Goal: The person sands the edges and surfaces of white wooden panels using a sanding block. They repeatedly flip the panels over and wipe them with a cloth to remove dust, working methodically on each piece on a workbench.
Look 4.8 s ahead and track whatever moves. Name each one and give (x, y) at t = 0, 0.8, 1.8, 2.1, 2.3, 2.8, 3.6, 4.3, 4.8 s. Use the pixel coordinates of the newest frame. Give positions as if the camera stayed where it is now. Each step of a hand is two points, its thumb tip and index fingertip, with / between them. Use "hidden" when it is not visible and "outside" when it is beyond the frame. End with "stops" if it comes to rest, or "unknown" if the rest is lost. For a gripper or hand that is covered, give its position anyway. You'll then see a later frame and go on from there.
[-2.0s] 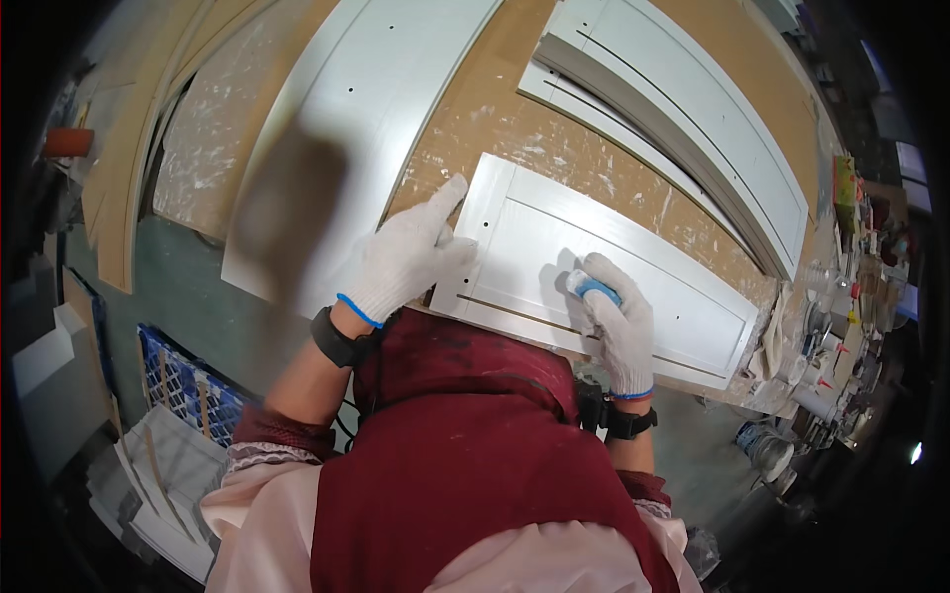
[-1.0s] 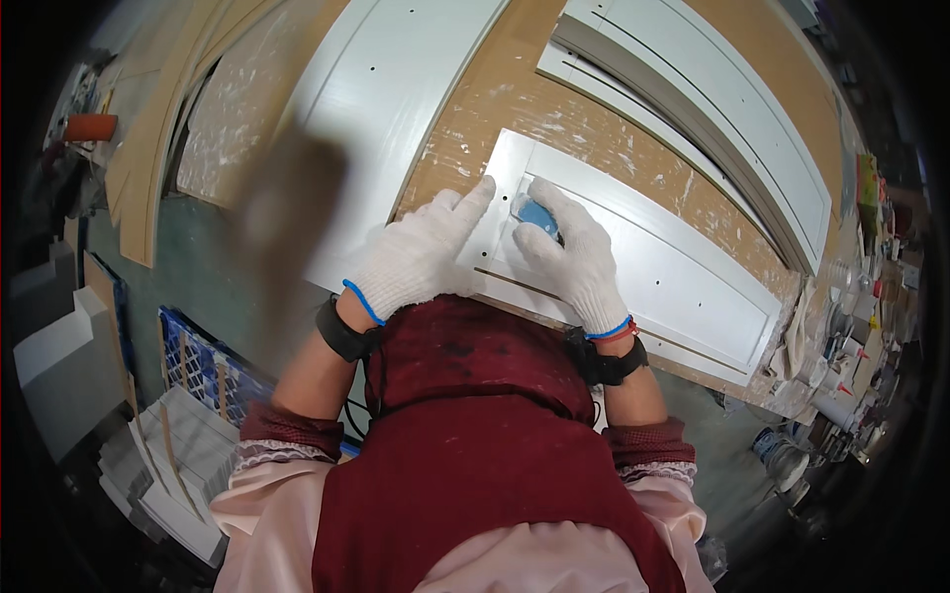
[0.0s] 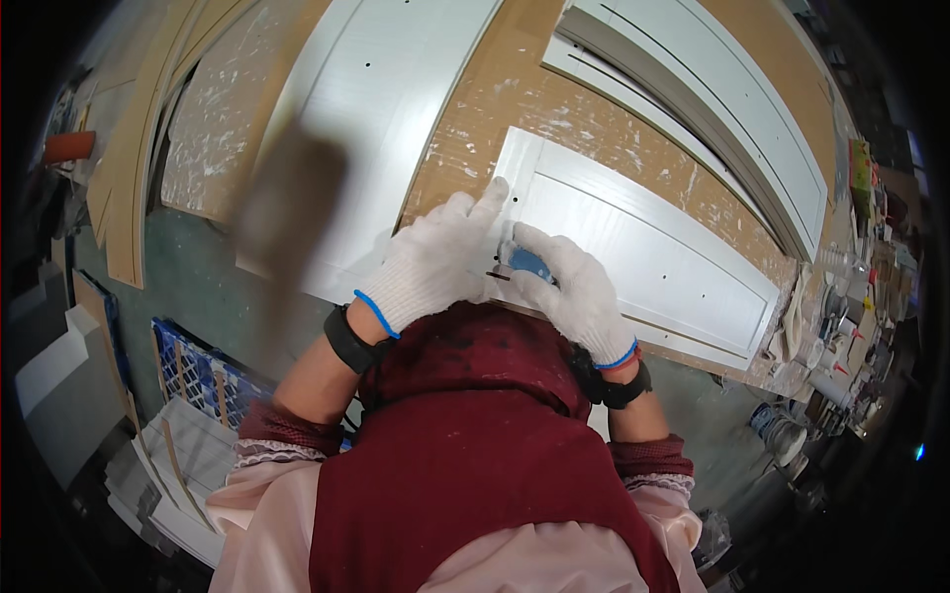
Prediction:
blue sanding block: (525, 261) (518, 275) (568, 316) (655, 360) (706, 386) (746, 365) (755, 344) (768, 300) (769, 297)
white wooden panel: (646, 259) (635, 262) (641, 270) (634, 263) (630, 259) (607, 247) (677, 282) (689, 289) (690, 291)
left hand: (482, 290)/(494, 187) (479, 286)/(494, 195) (452, 284)/(467, 192) (437, 277)/(433, 198) (440, 274)/(419, 200) (449, 270)/(405, 204) (631, 355)/(619, 290) (661, 345)/(700, 326) (664, 345)/(701, 329)
right hand: (516, 278)/(519, 250) (506, 281)/(525, 240) (558, 329)/(576, 287) (646, 370)/(662, 343) (700, 388)/(718, 371) (743, 368)/(758, 352) (747, 346)/(769, 331) (768, 305)/(777, 288) (768, 300)/(775, 287)

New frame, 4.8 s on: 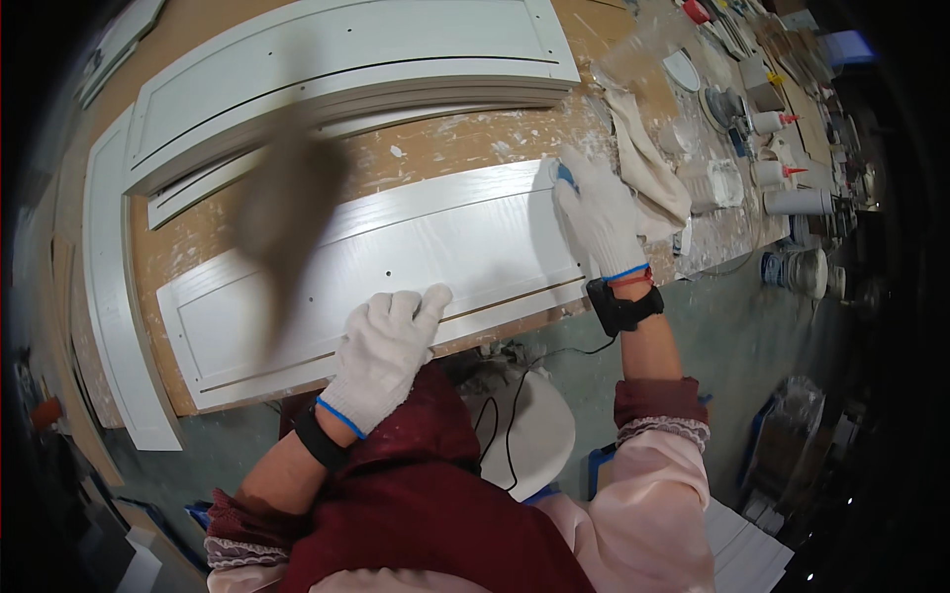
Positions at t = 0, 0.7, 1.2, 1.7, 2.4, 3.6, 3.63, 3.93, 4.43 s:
blue sanding block: (564, 175) (563, 171) (467, 284) (351, 260) (338, 225) (341, 228) (342, 230) (345, 224) (192, 297)
white wooden panel: (377, 279) (376, 279) (383, 277) (383, 277) (385, 265) (387, 267) (387, 269) (384, 267) (331, 290)
beige cloth: (649, 166) (649, 166) (649, 166) (635, 151) (583, 200) (567, 211) (565, 213) (602, 206) (675, 259)
left hand: (419, 346)/(440, 302) (418, 345)/(442, 296) (450, 328)/(446, 281) (391, 266)/(377, 253) (356, 235)/(350, 204) (351, 238)/(349, 210) (354, 237)/(350, 209) (363, 231)/(354, 202) (208, 304)/(196, 266)
right hand: (563, 180)/(566, 155) (562, 177)/(567, 159) (460, 296)/(486, 231) (624, 175)/(647, 146) (588, 167)/(590, 163) (562, 161)/(569, 162) (561, 161)/(568, 162) (619, 158)/(616, 156) (742, 295)/(750, 250)

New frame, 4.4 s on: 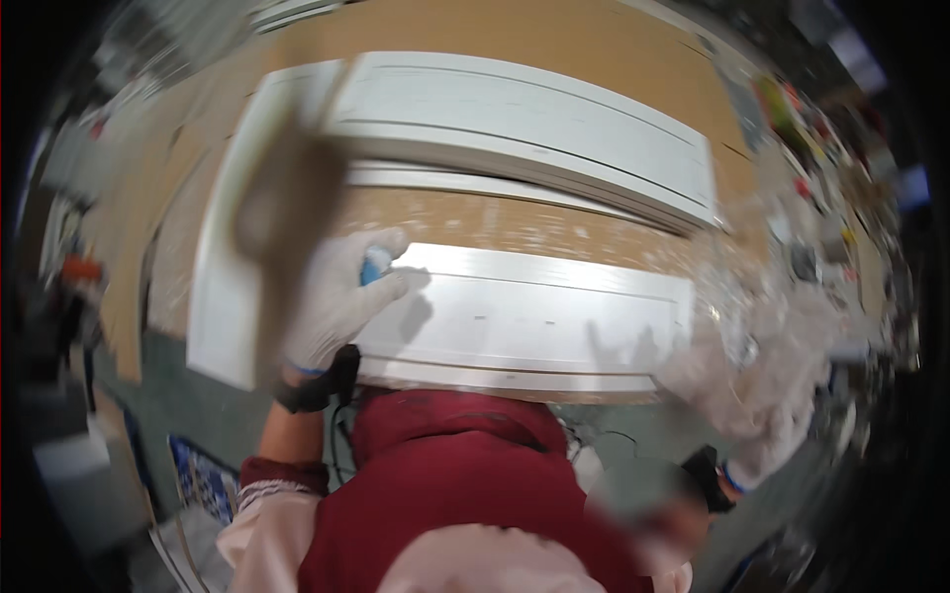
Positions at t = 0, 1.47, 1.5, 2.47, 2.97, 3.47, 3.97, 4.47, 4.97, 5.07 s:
blue sanding block: (373, 267) (323, 316) (323, 317) (307, 313) (299, 311) (299, 309) (297, 314) (307, 314) stops
white wooden panel: (512, 319) (451, 305) (451, 304) (472, 307) (516, 310) (511, 311) (508, 307) (473, 302) stops
beige cloth: (742, 371) (314, 345) (313, 342) (343, 336) (434, 352) (432, 358) (428, 337) (339, 352) (332, 371) (331, 372)
left hand: (392, 281)/(385, 243) (327, 325)/(324, 305) (327, 324)/(325, 306) (317, 326)/(322, 314) stops
right hand: (782, 400)/(793, 373) (335, 340)/(334, 331) (335, 337)/(334, 327) (346, 293)/(352, 294) (345, 277)/(350, 274) (342, 283)/(346, 284) (343, 259)/(347, 257) (352, 333)/(351, 332) (349, 363)/(351, 351) (349, 359)/(350, 347)

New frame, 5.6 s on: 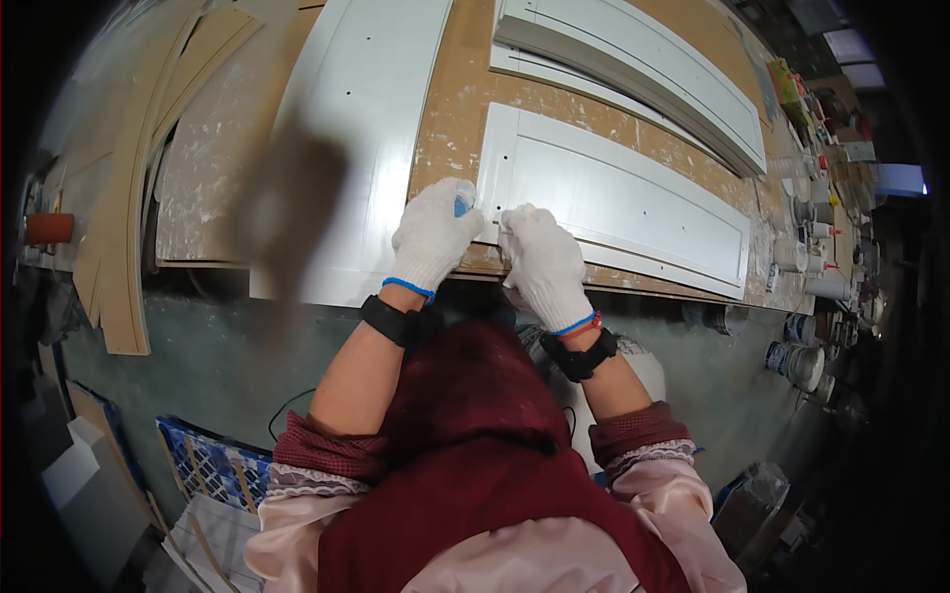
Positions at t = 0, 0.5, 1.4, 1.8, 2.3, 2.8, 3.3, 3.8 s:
blue sanding block: (462, 203) (469, 206) (465, 202) (469, 202) (451, 188) (393, 197) (556, 207) (670, 227)
white wooden panel: (629, 200) (633, 202) (629, 198) (631, 199) (632, 199) (641, 213) (671, 220) (676, 212)
beige cloth: (511, 267) (518, 273) (508, 285) (508, 283) (572, 321) (697, 353) (768, 255) (763, 252)
left hand: (475, 215)/(459, 198) (479, 216)/(465, 194) (479, 215)/(466, 195) (480, 209)/(467, 195) (480, 199)/(474, 195) (432, 187)/(418, 177) (598, 190)/(585, 179) (696, 247)/(661, 212)
right hand: (509, 251)/(510, 230) (514, 257)/(518, 241) (500, 243)/(505, 229) (497, 238)/(505, 229) (604, 263)/(596, 264) (756, 317)/(756, 307) (792, 229)/(805, 216) (663, 264)/(671, 201)

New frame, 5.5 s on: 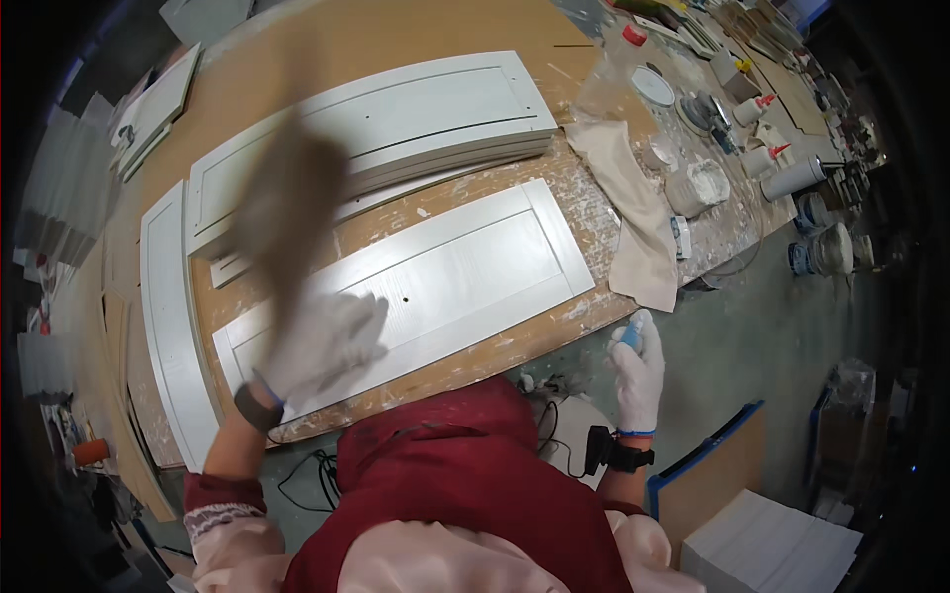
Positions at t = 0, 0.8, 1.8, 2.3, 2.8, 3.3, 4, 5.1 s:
blue sanding block: (631, 334) (569, 257) (608, 308) (625, 331) (615, 271) (595, 243) (597, 257) (570, 273)
white wooden panel: (401, 302) (441, 269) (415, 279) (393, 301) stops
left hand: (369, 345)/(372, 306) (416, 343)/(393, 322) (347, 364)/(346, 337) (277, 429)/(257, 390) (358, 394)/(339, 342) (420, 367)/(424, 311) (424, 371)/(424, 312) (427, 366)/(424, 310)
right hand: (620, 344)/(638, 310) (554, 267)/(576, 231) (532, 243)/(558, 216) (616, 340)/(628, 314) (608, 277)/(610, 264) (590, 242)/(593, 233) (590, 255)/(599, 254) (568, 276)/(561, 256)

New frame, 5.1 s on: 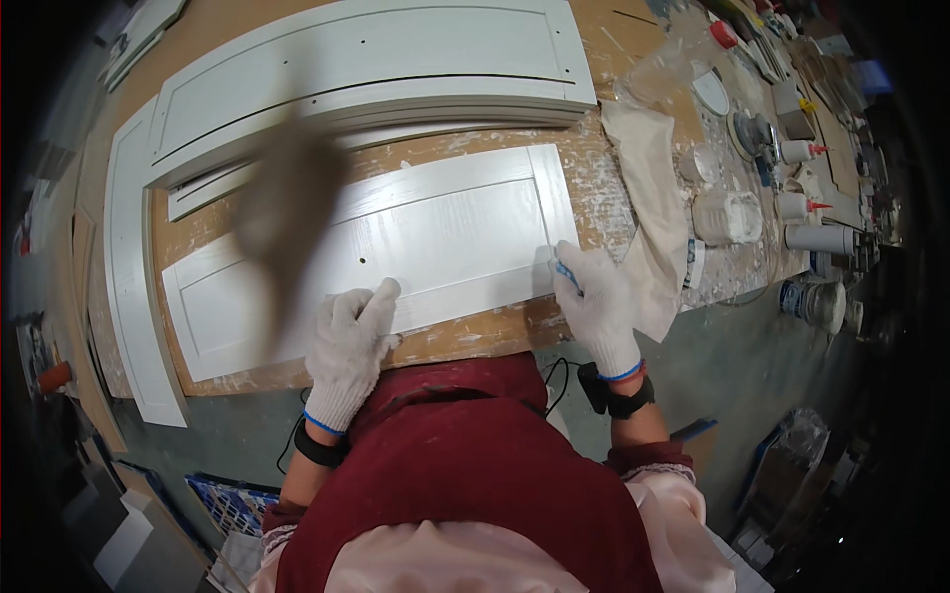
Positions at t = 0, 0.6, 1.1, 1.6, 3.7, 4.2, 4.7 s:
blue sanding block: (566, 274) (569, 224) (554, 198) (569, 195) (593, 179) (573, 175) (595, 172)
white wooden panel: (367, 262) (366, 263) (366, 265) (366, 265) (368, 284) (369, 284) (360, 291)
left hand: (385, 340)/(390, 283) (389, 341)/(390, 285) (389, 341)/(395, 286) (390, 341)/(395, 287) (382, 366)/(393, 317) (382, 367)/(393, 318) (390, 364)/(397, 318)
right hand: (562, 277)/(560, 252) (561, 226)/(563, 201) (549, 195)/(546, 184) (559, 195)/(562, 180) (578, 180)/(583, 167) (568, 174)/(569, 162) (580, 175)/(580, 160)

